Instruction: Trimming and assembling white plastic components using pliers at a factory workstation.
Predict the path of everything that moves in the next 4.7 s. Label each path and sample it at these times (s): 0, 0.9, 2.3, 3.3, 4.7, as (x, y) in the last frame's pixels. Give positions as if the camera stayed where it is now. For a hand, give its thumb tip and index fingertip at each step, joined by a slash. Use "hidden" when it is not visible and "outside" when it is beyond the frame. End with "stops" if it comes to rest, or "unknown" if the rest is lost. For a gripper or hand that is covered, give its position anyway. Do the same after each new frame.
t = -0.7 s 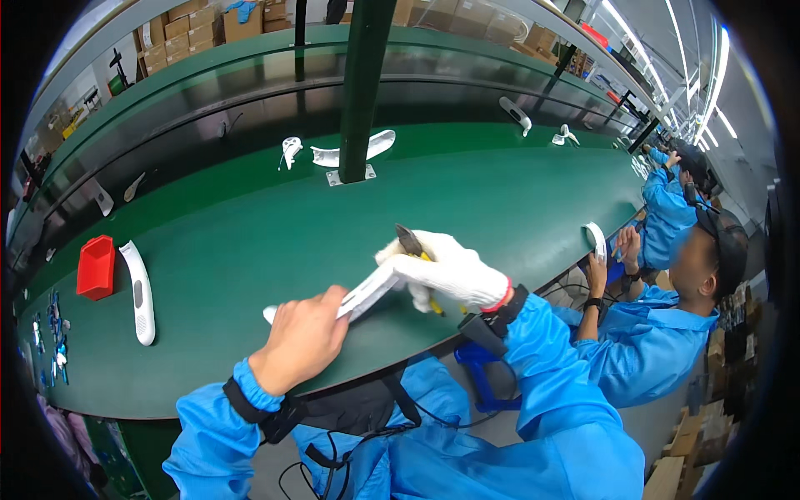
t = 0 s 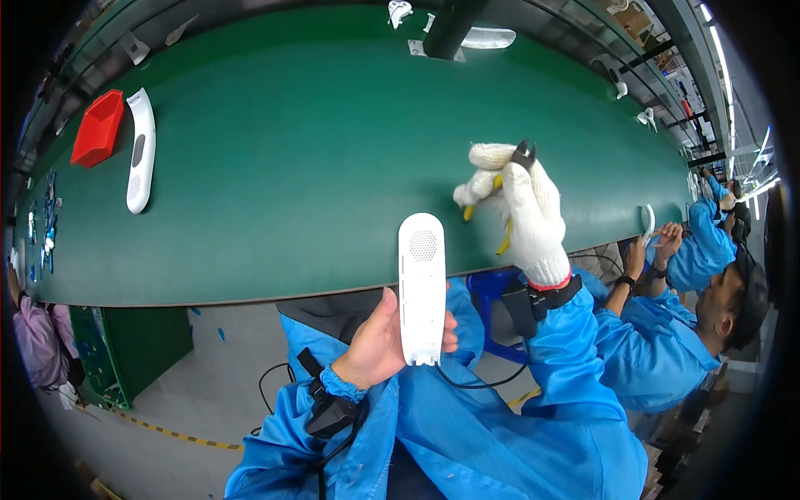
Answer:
white plastic shell with grille: (422, 287) (419, 292) (418, 276) (412, 269) (404, 254)
yellow-handled cutting pliers: (515, 175) (434, 200) (424, 175) (433, 175) (431, 155)
left hand: (384, 283)/(444, 286) (389, 274)/(438, 269) (390, 257)/(435, 255) (385, 256)/(436, 264) (402, 304)/(415, 293)
right hand: (510, 167)/(479, 156) (420, 187)/(401, 195) (406, 161)/(393, 175) (417, 163)/(406, 173) (421, 138)/(405, 149)

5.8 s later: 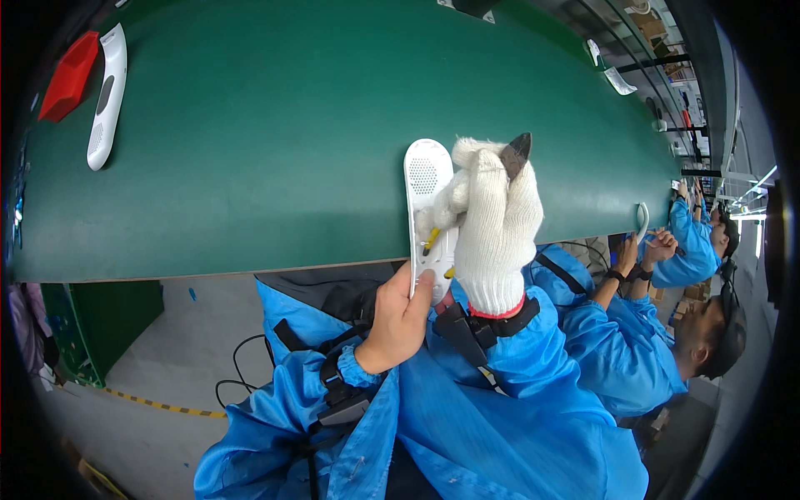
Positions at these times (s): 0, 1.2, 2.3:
white plastic shell with grille: (428, 222) (433, 228) (492, 251)
yellow-handled cutting pliers: (498, 182) (498, 189) (562, 207)
left hand: (429, 273)/(440, 264) (430, 281)/(445, 280) (424, 312)/(433, 254)
right hand: (487, 159)/(464, 154) (483, 173)/(467, 170) (552, 206)/(523, 158)

